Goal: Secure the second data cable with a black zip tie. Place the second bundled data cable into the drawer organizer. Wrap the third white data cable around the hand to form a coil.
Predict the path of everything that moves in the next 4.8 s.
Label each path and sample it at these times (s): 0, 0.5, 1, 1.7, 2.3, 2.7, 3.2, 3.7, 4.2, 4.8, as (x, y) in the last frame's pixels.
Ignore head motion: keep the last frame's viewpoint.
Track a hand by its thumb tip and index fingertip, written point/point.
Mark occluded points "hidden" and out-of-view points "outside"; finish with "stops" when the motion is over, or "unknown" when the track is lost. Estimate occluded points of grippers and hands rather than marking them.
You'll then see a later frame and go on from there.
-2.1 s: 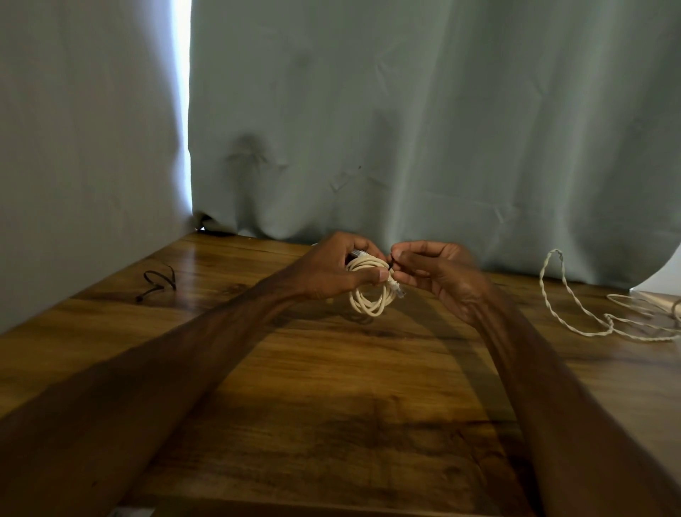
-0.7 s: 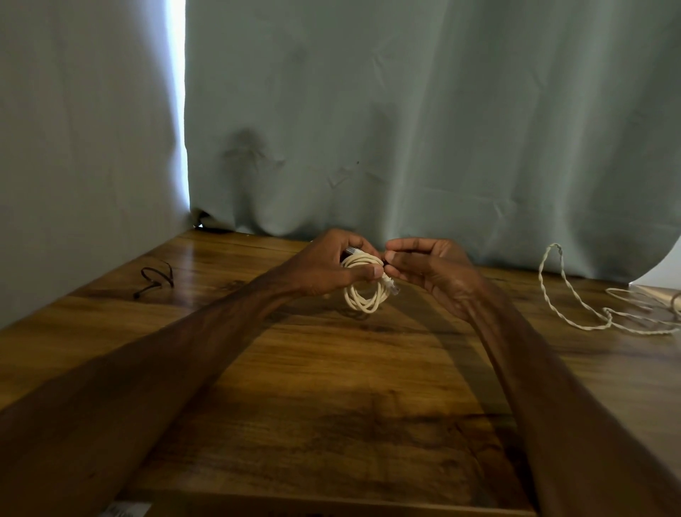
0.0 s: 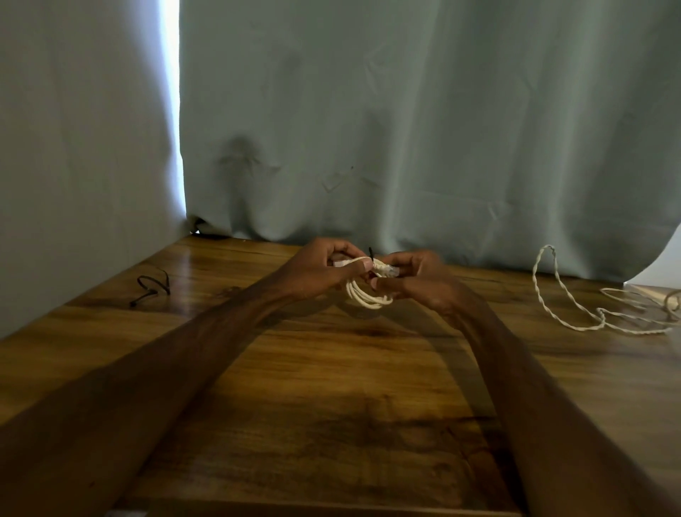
coiled white cable with black tie: (368, 282) (475, 314) outside outside outside hidden hidden hidden hidden hidden
twisted white data cable: (600, 316) (600, 316) (600, 316) (600, 316) (600, 316) (600, 316) (600, 316) (566, 320) (529, 329) (522, 314)
left hand: (368, 264)/(368, 262) (396, 295)/(403, 310) outside outside outside (617, 394)/(620, 389) (498, 341)/(497, 343) (487, 308)/(494, 284) (473, 331)/(474, 325) (483, 317)/(481, 306)
right hand: (374, 287)/(371, 271) (470, 313)/(474, 299) outside outside outside outside (570, 351)/(574, 317) (494, 334)/(496, 334) (635, 338)/outside (586, 248)/(560, 255)

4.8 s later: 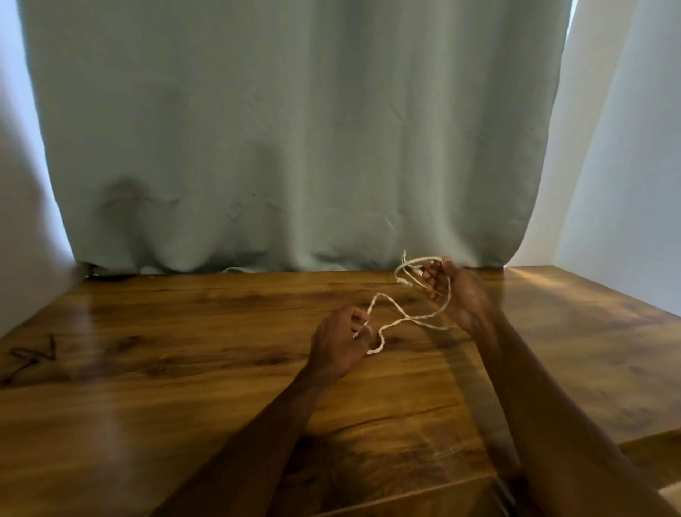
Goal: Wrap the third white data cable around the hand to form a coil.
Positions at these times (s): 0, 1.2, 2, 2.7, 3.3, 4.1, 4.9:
twisted white data cable: (410, 314) (388, 308) (466, 313) (452, 315) (441, 313) (435, 319) (435, 319)
left hand: (371, 327)/(369, 317) (301, 261)/(309, 282) (354, 273)/(343, 295) (334, 296)/(344, 284) (339, 303)/(340, 281) (324, 306)/(344, 267) (320, 305)/(331, 268)
right hand: (445, 257)/(426, 265) (410, 317)/(408, 317) (368, 286)/(362, 297) (331, 326)/(333, 338) (337, 338)/(346, 354) (342, 344)/(334, 345) (338, 345)/(325, 344)

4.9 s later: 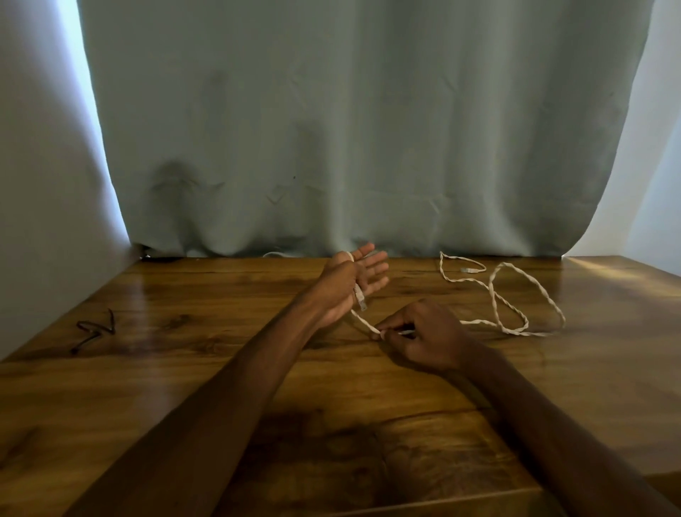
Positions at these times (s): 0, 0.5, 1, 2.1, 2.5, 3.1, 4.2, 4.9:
twisted white data cable: (493, 309) (484, 309) (490, 310) (415, 306) (414, 304) (404, 292) (375, 290) (371, 312)
left hand: (365, 291)/(376, 252) (372, 276)/(366, 248) (395, 293)/(412, 304) (362, 262)/(370, 259) (384, 281)/(392, 273) (393, 281)/(406, 290) (380, 265)/(400, 257) (367, 281)/(371, 284)
right hand: (384, 332)/(370, 331) (384, 336)/(373, 342) (395, 307)/(393, 302) (368, 338)/(367, 348) (385, 318)/(378, 331) (392, 296)/(385, 291) (375, 326)/(380, 325) (379, 339)/(423, 341)

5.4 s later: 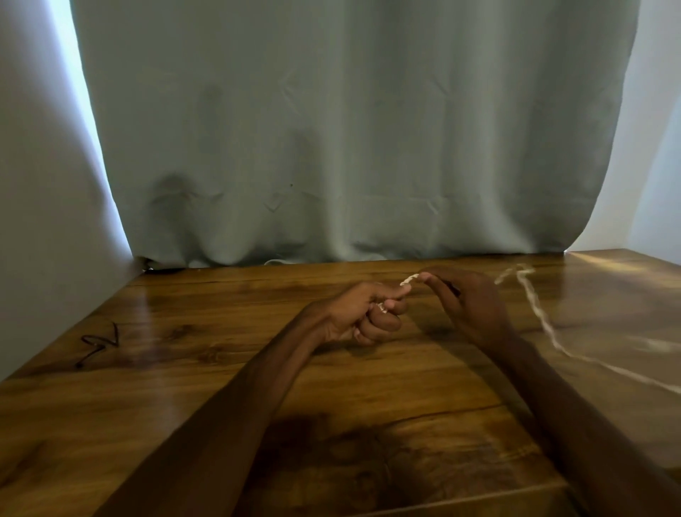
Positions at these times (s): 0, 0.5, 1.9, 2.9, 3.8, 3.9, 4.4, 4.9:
twisted white data cable: (408, 282) (389, 290) (389, 293) (372, 287) (375, 296) (376, 295) (382, 298) (392, 298)
left hand: (409, 289)/(389, 306) (386, 263)/(406, 257) (398, 272)/(411, 314) (376, 257)/(392, 255) (376, 294)/(386, 280) (380, 294)/(391, 284) (390, 268)/(419, 322) (406, 274)/(418, 290)
right hand: (427, 272)/(417, 272) (367, 321)/(373, 332) (418, 279)/(412, 271) (374, 322)/(382, 333) (390, 314)/(383, 316) (394, 307)/(391, 311) (416, 279)/(412, 275) (408, 288)/(397, 300)

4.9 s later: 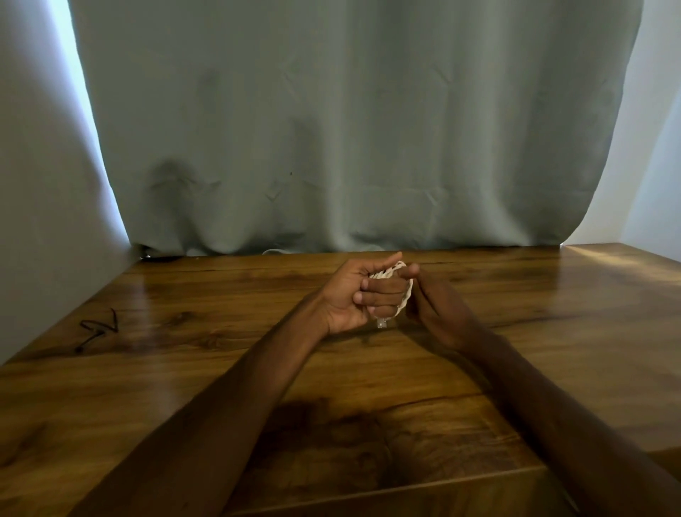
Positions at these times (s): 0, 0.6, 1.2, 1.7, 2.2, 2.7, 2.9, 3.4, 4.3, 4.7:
twisted white data cable: (392, 286) (367, 277) (339, 277) (384, 291) (393, 288) (385, 291) (387, 288) (392, 291) (370, 282) (410, 308)
left hand: (406, 262)/(419, 278) (375, 248)/(387, 240) (339, 252)/(346, 245) (395, 269)/(406, 306) (405, 270)/(388, 282) (394, 261)/(374, 278) (394, 250)/(377, 274) (393, 254)/(398, 277) (347, 248)/(359, 272) (400, 272)/(405, 296)
right hand: (408, 276)/(396, 288) (368, 318)/(370, 323) (379, 300)/(382, 305) (414, 271)/(418, 266) (414, 272)/(398, 270) (406, 263)/(381, 284) (409, 266)/(381, 281) (413, 263)/(387, 281) (400, 279)/(391, 283) (415, 285)/(409, 279)

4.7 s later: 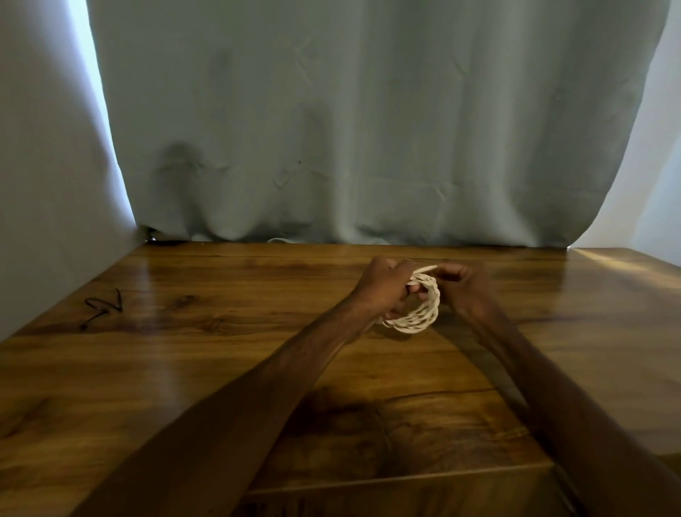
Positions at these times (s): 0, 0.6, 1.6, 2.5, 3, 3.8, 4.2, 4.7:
twisted white data cable: (415, 302) (404, 288) (398, 276) (357, 266) (385, 282) (389, 279) (393, 292) (390, 282)
left hand: (407, 266)/(411, 289) (390, 254)/(396, 274) (373, 234)/(386, 274) (320, 227)/(341, 253) (368, 265)/(372, 267) (362, 249)/(378, 265) (387, 249)/(395, 285) (378, 246)/(389, 276)
right hand: (421, 279)/(416, 273) (417, 262)/(400, 278) (388, 298)/(378, 291) (381, 317)/(366, 306) (384, 311)/(379, 308) (394, 287)/(384, 277) (401, 274)/(396, 284) (388, 285)/(382, 281)

